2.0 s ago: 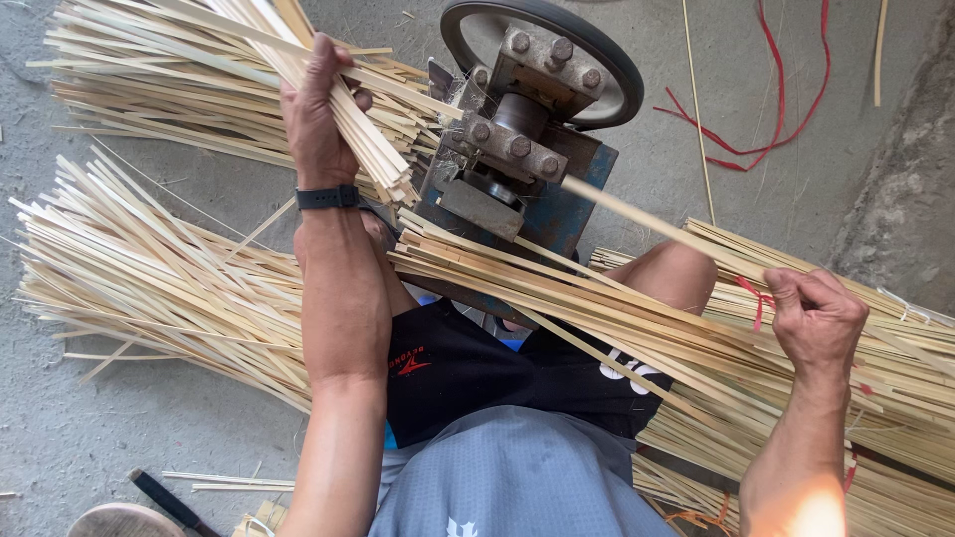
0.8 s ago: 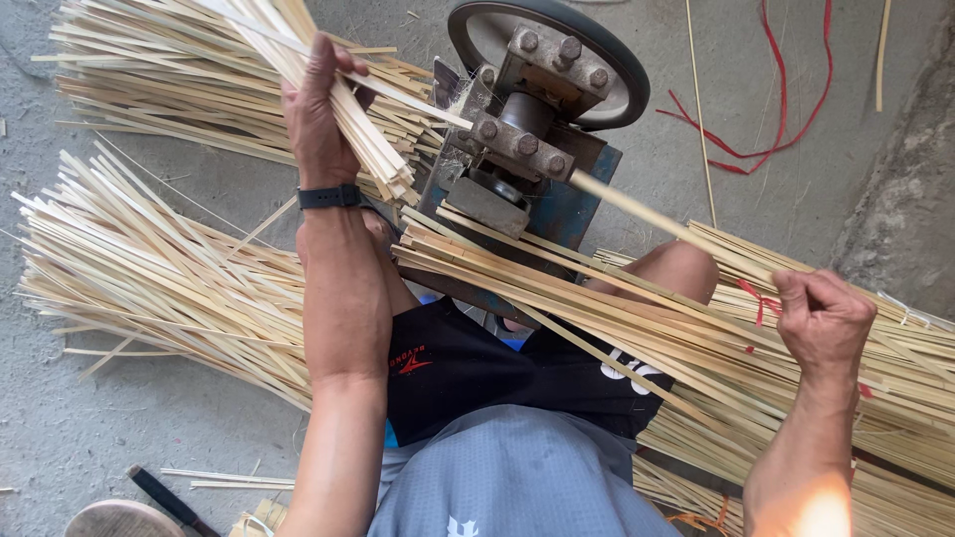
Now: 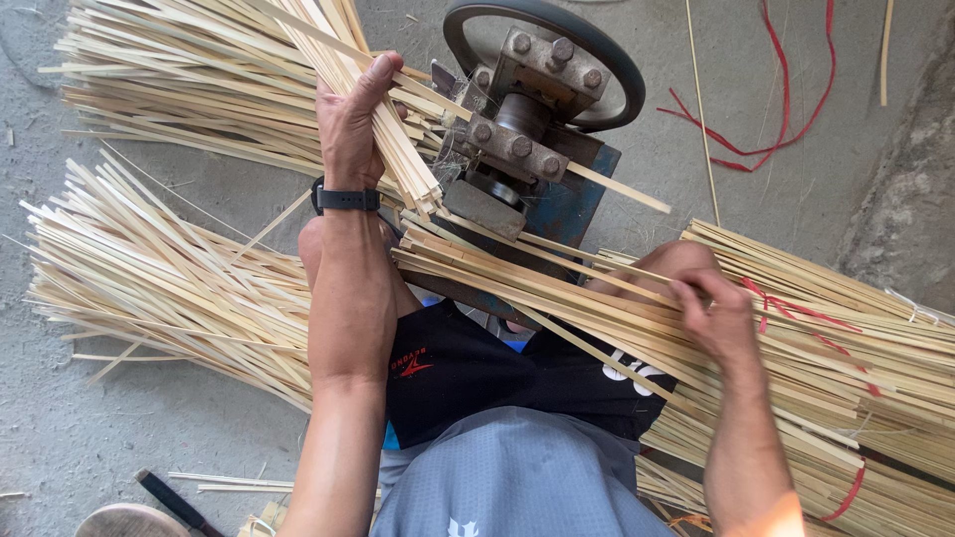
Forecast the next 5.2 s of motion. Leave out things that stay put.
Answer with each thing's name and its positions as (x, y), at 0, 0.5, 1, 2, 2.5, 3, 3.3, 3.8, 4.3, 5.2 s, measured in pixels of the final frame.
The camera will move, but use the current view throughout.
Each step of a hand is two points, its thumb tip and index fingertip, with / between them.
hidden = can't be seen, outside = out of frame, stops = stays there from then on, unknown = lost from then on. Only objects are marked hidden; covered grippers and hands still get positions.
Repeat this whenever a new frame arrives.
thick bunch of pale bamboo strips: (363, 90) (312, 78) (359, 91) (312, 78) (346, 98) (119, 218) (97, 337) (139, 316) hidden hidden
loose bundle of tan bamboo strips: (612, 316) (612, 316) (612, 316) (610, 315) (605, 320) (590, 308) (588, 302) (612, 314) stops
single bamboo strip: (686, 289) (710, 250) (576, 179) hidden hidden hidden hidden hidden hidden hidden
single bamboo strip: hidden hidden hidden hidden hidden hidden hidden (648, 287) (764, 262) (411, 65)
left hand: (382, 62)/(372, 49) (312, 53)/(324, 62) (376, 70)/(362, 51) (332, 67)/(321, 47) (360, 62)/(361, 56) (168, 197)/(177, 203) (211, 329)/(156, 351) (241, 257)/(203, 259) (371, 87)/(351, 59) (392, 50)/(402, 30)
right hand: (677, 286)/(676, 283) (725, 260)/(731, 252) (629, 290)/(631, 281) (617, 293)/(619, 286) (607, 307)/(611, 297) (602, 303)/(601, 295) (602, 297)/(602, 290) (649, 290)/(657, 287) (771, 281)/(784, 269) (716, 286)/(718, 274)

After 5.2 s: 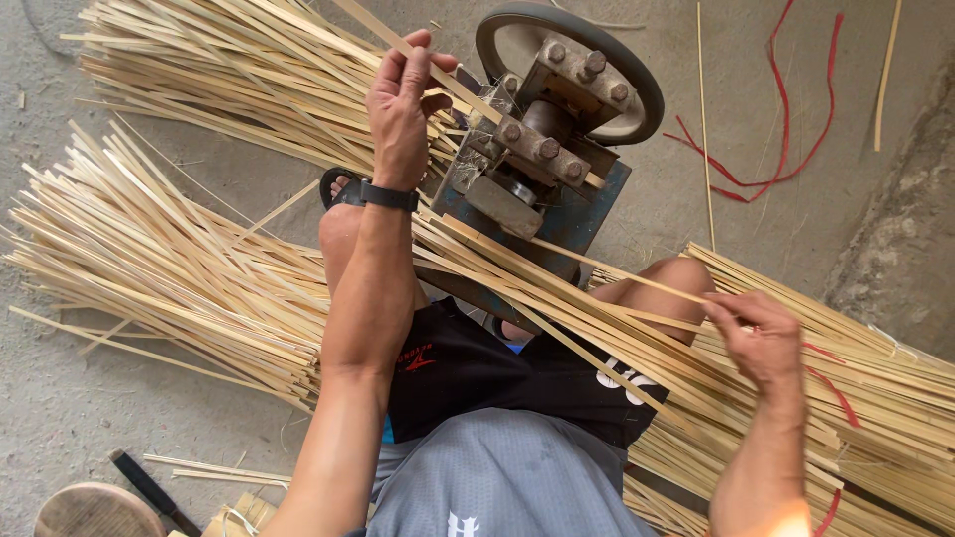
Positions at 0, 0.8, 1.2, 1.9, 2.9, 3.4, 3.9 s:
thin bunch of pale bamboo strips: hidden (394, 85) (392, 85) (381, 83) (376, 77) (384, 86) (379, 87)
left hand: (415, 56)/(426, 37) (402, 56)/(409, 44) (387, 46)/(401, 33) (381, 51)/(390, 57) (349, 48)/(373, 29) (351, 51)/(395, 38) (351, 38)/(381, 28)
right hand: (711, 308)/(713, 296) (602, 319)/(612, 308) (653, 295)/(660, 295) (678, 262)/(694, 247) (769, 292)/(772, 298) (625, 311)/(633, 304) (767, 312)/(774, 303)

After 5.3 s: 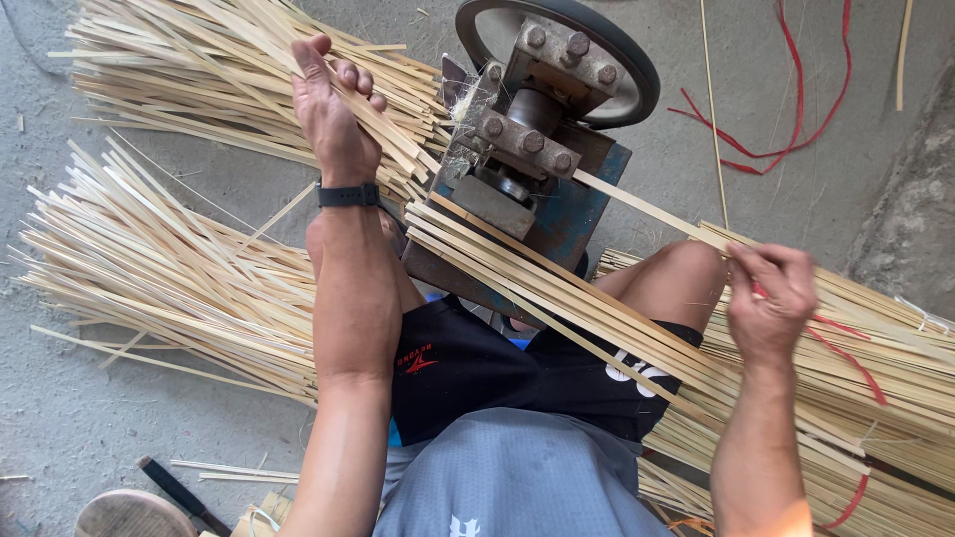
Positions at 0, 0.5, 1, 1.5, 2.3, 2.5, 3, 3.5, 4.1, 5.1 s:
thin bunch of pale bamboo strips: (340, 87) (375, 94) (342, 87) (380, 96) (343, 83) (354, 85) (382, 87) (367, 85) (368, 81) (340, 80)
single bamboo strip: hidden (633, 303) (769, 282) (660, 212) hidden hidden hidden hidden hidden hidden
single bamboo strip: hidden hidden hidden hidden (765, 276) (706, 241) (468, 107) hidden hidden hidden
single bamboo strip: hidden hidden hidden hidden hidden hidden (651, 306) (697, 295) (743, 261) hidden
left hand: (294, 54)/(326, 44) (368, 43)/(387, 53) (313, 41)/(337, 34) (390, 55)/(386, 38) (304, 44)/(324, 35) (326, 44)/(346, 32) (389, 45)/(389, 30) (356, 44)/(369, 34) (392, 60)/(371, 27) (305, 45)/(332, 35)
right hand: (727, 257)/(732, 251) (621, 303)/(622, 300) (780, 295)/(787, 288) (642, 280)/(640, 269) (783, 286)/(792, 283) (715, 256)/(728, 246) (635, 306)/(638, 303) (691, 301)/(701, 292) (713, 269)/(724, 257) (749, 275)/(759, 260)

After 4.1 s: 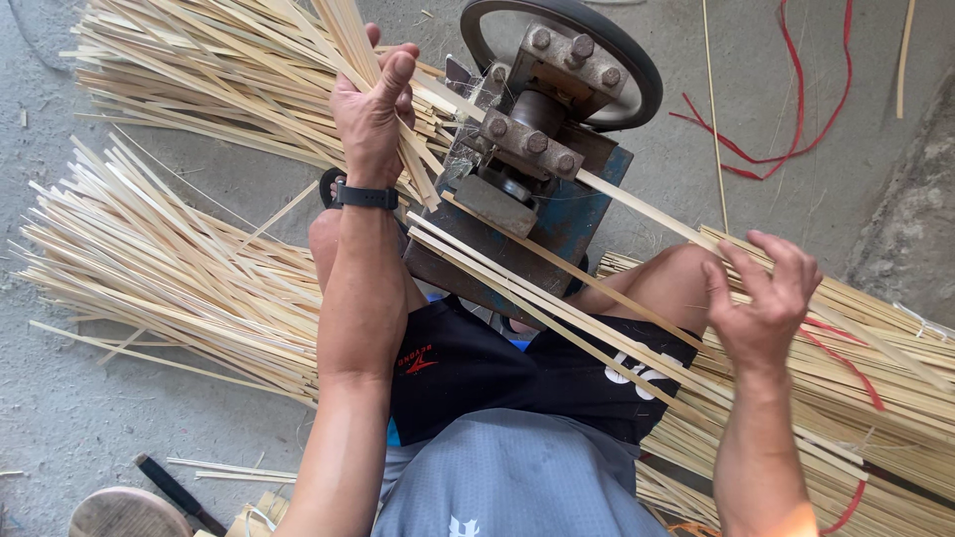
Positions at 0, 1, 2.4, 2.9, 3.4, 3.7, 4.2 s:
thin bunch of pale bamboo strips: (373, 82) (346, 80) (368, 82) (375, 83) (346, 78) (357, 79) (385, 78)
single bamboo strip: hidden hidden hidden (682, 311) (759, 305) (724, 255) (478, 112)
left hand: (398, 61)/(377, 28) (312, 45)/(338, 36) (373, 55)/(369, 36) (384, 46)/(387, 35) (324, 38)/(344, 36) (355, 46)/(357, 45) (395, 48)/(392, 33)
right hand: (715, 273)/(727, 261) (751, 279)/(762, 264) (657, 270)/(662, 261) (672, 313)/(679, 293) (765, 292)/(762, 299) (741, 254)/(736, 257) (665, 305)/(665, 299)

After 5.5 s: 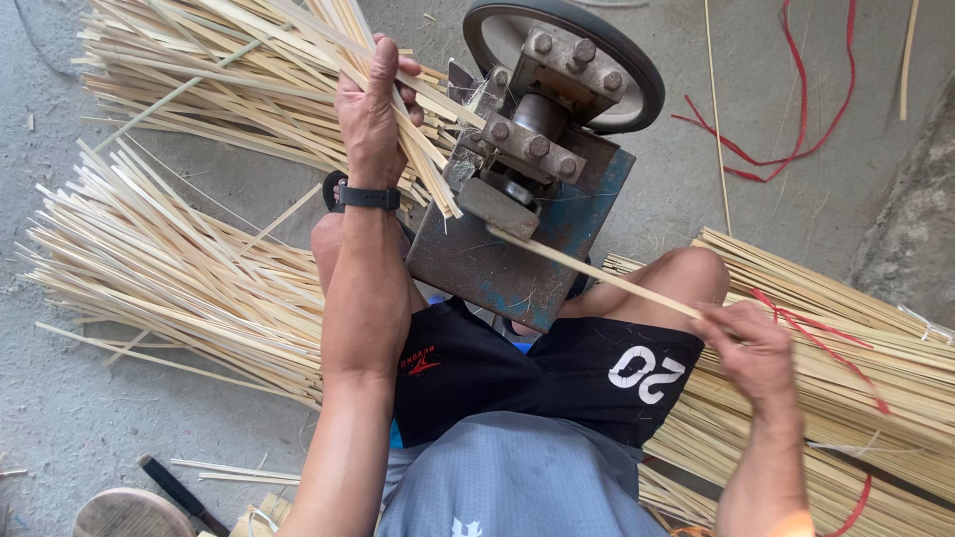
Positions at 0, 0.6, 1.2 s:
thin bunch of pale bamboo strips: (380, 87) (359, 83) (382, 96)
single bamboo strip: (701, 315) (649, 212) (390, 65)
left hand: (382, 51)/(387, 46) (362, 61)/(358, 49) (397, 65)/(394, 55)
right hand: (696, 323)/(698, 308) (686, 258)/(701, 241) (606, 305)/(605, 298)

